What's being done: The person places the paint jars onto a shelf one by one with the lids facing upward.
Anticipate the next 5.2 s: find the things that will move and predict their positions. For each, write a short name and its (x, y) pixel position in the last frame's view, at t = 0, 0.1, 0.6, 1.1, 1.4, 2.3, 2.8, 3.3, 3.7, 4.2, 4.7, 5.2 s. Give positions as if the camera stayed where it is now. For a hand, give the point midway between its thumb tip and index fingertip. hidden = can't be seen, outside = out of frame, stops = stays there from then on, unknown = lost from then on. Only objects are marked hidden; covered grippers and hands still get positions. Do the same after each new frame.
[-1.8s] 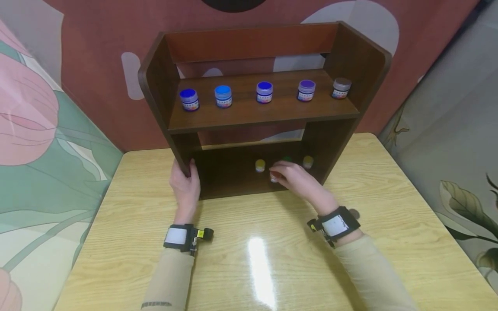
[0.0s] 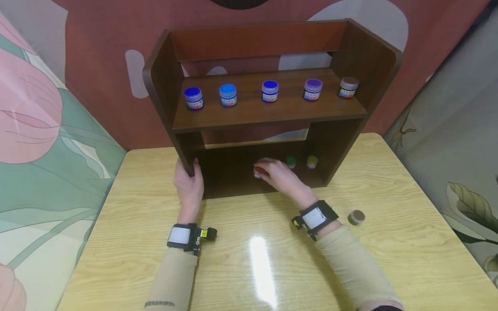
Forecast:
small paint jar with red lid: (258, 172) (257, 172) (253, 172) (247, 171) (242, 170) (238, 170) stops
right hand: (258, 171) (257, 171) (252, 171) (246, 171) (241, 172) (236, 171) (235, 171) (234, 171) (234, 171) (241, 165) (258, 170) (288, 180)

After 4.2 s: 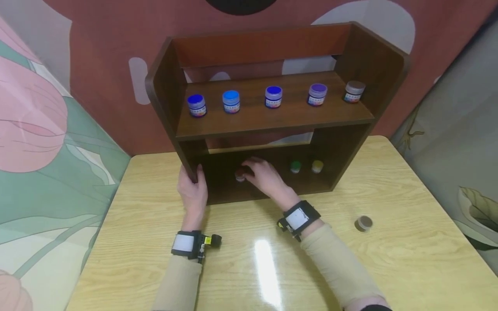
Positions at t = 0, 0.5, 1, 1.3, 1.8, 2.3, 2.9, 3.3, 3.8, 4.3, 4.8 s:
small paint jar with brown lid: (363, 224) (363, 224) (363, 224) (363, 224) (363, 224) (362, 223) (340, 215) (323, 210) (313, 209) stops
right hand: (245, 170) (262, 175) (293, 185) (320, 192) (353, 216) (360, 227) (339, 214) (321, 211) (312, 210) stops

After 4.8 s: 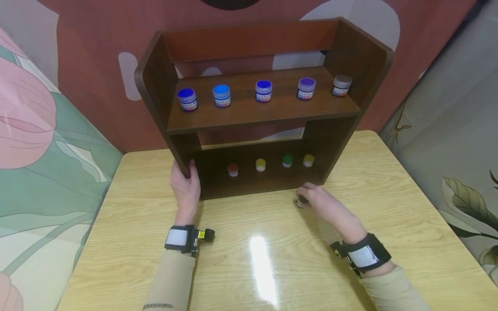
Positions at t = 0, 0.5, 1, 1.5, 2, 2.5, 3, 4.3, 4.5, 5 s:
small paint jar with brown lid: (302, 200) (297, 195) (287, 188) (283, 186) (271, 181) (256, 175) (247, 174) (222, 169) (219, 169) (213, 170)
right hand: (302, 201) (295, 195) (287, 189) (284, 186) (270, 180) (257, 176) (248, 174) (224, 167) (222, 168) (214, 169)

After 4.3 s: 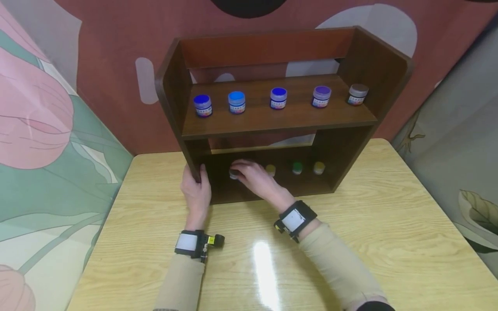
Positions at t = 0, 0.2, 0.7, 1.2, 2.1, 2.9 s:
small paint jar with brown lid: (234, 174) (231, 174) (224, 175) (221, 177) (219, 178) hidden
right hand: (235, 172) (232, 173) (225, 174) (220, 176) (219, 179) unknown

